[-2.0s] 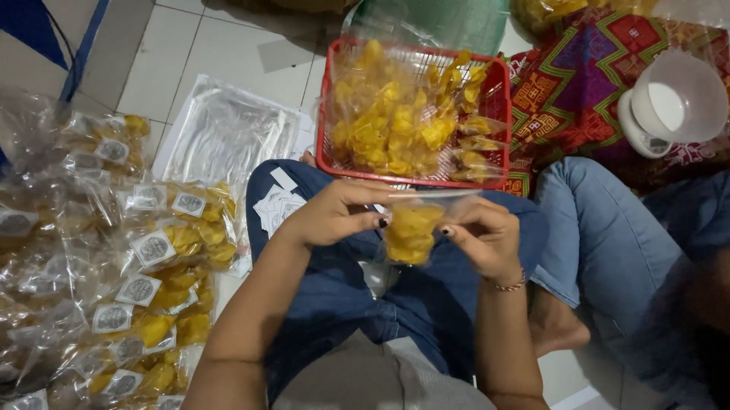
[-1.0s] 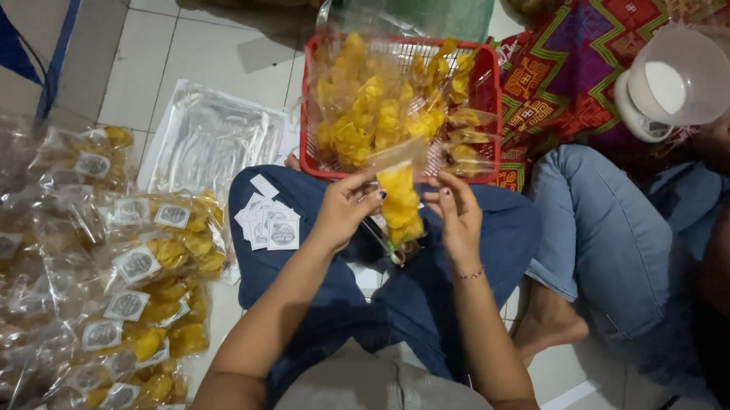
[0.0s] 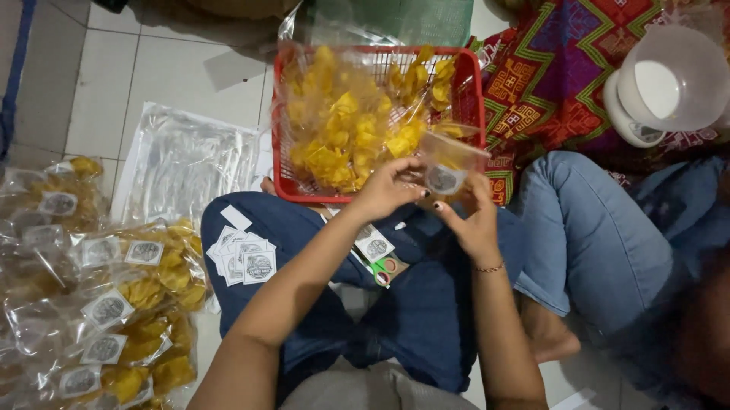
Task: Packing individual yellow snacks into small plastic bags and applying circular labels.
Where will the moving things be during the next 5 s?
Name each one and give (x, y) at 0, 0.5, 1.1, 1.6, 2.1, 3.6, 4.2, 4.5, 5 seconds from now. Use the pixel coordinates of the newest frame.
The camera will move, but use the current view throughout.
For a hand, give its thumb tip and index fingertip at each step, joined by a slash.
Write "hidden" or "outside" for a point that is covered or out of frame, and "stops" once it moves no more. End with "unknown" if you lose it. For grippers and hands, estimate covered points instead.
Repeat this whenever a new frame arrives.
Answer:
small clear bag of yellow chips: (447, 173) (458, 83) (468, 109) (478, 110) (471, 111) (433, 103) stops
small clear bag of yellow chips: (441, 83) (441, 83) (441, 83) (441, 83) (441, 83) (441, 83) (429, 63) (431, 60) (437, 88)
left hand: (426, 195)/(420, 161) (455, 101)/(444, 78) (457, 127)/(464, 107) (473, 99)/(473, 107) (446, 117)/(464, 104) (316, 293)/(304, 300) (318, 275)/(313, 278) (319, 273)/(313, 274) (322, 268)/(323, 259)
right hand: (435, 206)/(457, 172) (502, 215)/(504, 214) (502, 209)/(502, 208) (503, 209)/(502, 209) (504, 210)/(503, 209) (431, 88)/(437, 71) (415, 46)/(421, 34) (423, 33)/(439, 29) (406, 94)/(419, 61)

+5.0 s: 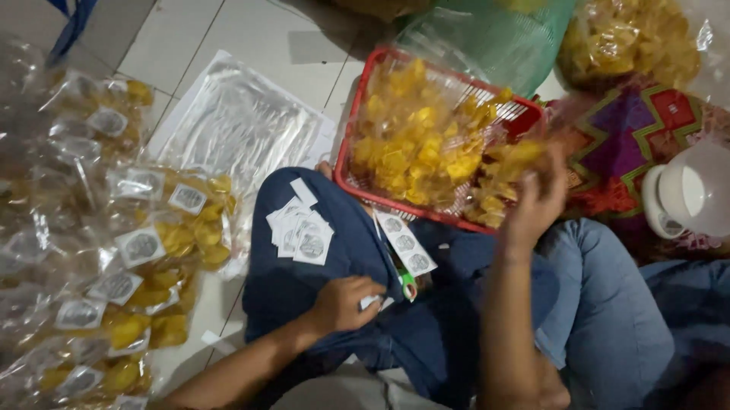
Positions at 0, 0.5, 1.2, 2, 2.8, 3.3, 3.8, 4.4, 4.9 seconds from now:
small clear bag of yellow chips: (521, 156) (392, 248) (231, 254) (296, 242) (404, 251) (420, 250) (415, 253) (416, 251) (422, 252)
white paper label with round logo: (311, 245) (311, 245) (300, 244) (365, 241) (511, 286) (481, 291) (459, 288) (447, 273) (464, 274)
left hand: (379, 299)/(383, 291) (387, 292)/(380, 244) (187, 281)/(191, 228) (300, 291)/(282, 237) (398, 279)/(388, 241) (401, 268)/(406, 240) (404, 266)/(420, 250) (409, 274)/(428, 250) (382, 270)/(386, 227)
right hand: (530, 169)/(555, 145) (391, 310)/(394, 276) (289, 278)/(302, 245) (364, 261)/(367, 254) (524, 320)/(579, 303) (504, 328)/(496, 315) (479, 332)/(476, 300) (479, 305)/(474, 281) (507, 304)/(490, 282)

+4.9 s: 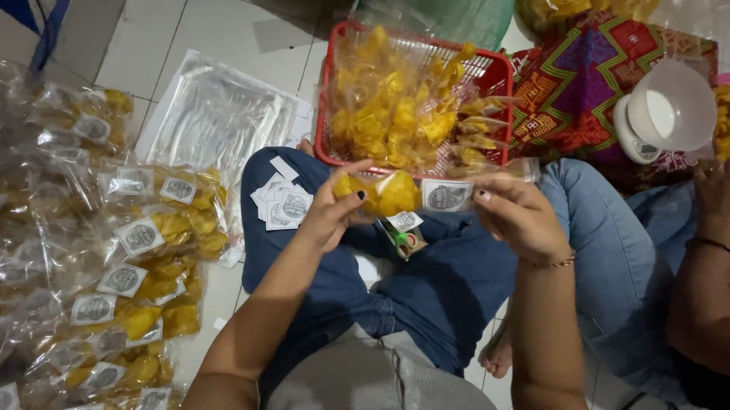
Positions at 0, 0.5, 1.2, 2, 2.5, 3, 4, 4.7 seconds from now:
white paper label with round logo: (447, 196) (446, 192) (448, 191) (443, 184) (435, 185) (425, 186) (421, 190) (420, 192)
left hand: (364, 192)/(364, 159) (376, 190)/(371, 157) (378, 190)/(372, 156) (381, 187)/(374, 156) (384, 189)/(381, 156) (386, 201)/(375, 154) (382, 200)/(365, 146) (382, 202)/(367, 149)
right hand: (481, 194)/(462, 179) (467, 197)/(460, 188) (468, 199)/(460, 190) (464, 190)/(466, 178) (456, 191)/(463, 176) (445, 189)/(450, 180) (444, 195)/(446, 181) (447, 203)/(448, 189)

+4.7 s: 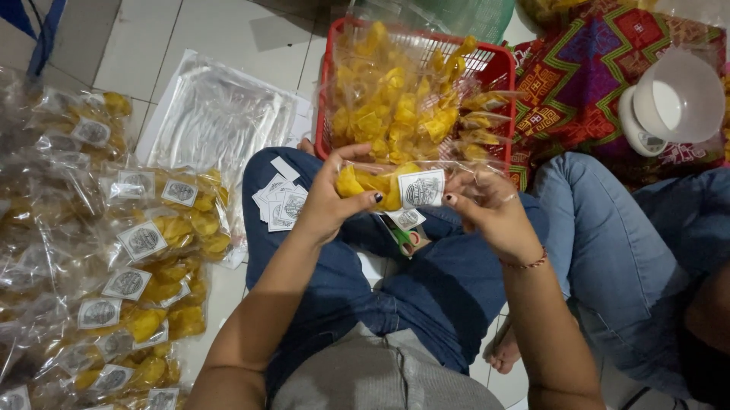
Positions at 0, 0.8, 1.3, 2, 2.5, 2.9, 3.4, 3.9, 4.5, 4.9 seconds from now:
small clear bag of yellow chips: (405, 187) (408, 187) (405, 185) (405, 186) (405, 187) (412, 189) (423, 208) (437, 233) (470, 194) (440, 213)
white paper label with round logo: (421, 189) (427, 189) (422, 185) (421, 186) (411, 191) (403, 192) (396, 206) (410, 222) hidden hidden
left hand: (382, 200)/(366, 146) (387, 203)/(371, 149) (384, 203)/(365, 147) (383, 205)/(368, 149) (385, 206)/(370, 150) (375, 202)/(367, 150) (362, 210)/(371, 163) (383, 214)/(406, 197) (437, 241)/(425, 179) (423, 197)/(428, 190)
right hand: (448, 200)/(449, 186) (442, 198)/(441, 190) (443, 194)/(444, 183) (439, 192)/(443, 179) (441, 188)/(440, 182) (469, 200)/(466, 184) (558, 188)/(556, 159) (485, 230)/(486, 215) (492, 200)/(493, 193) (482, 204)/(481, 198)

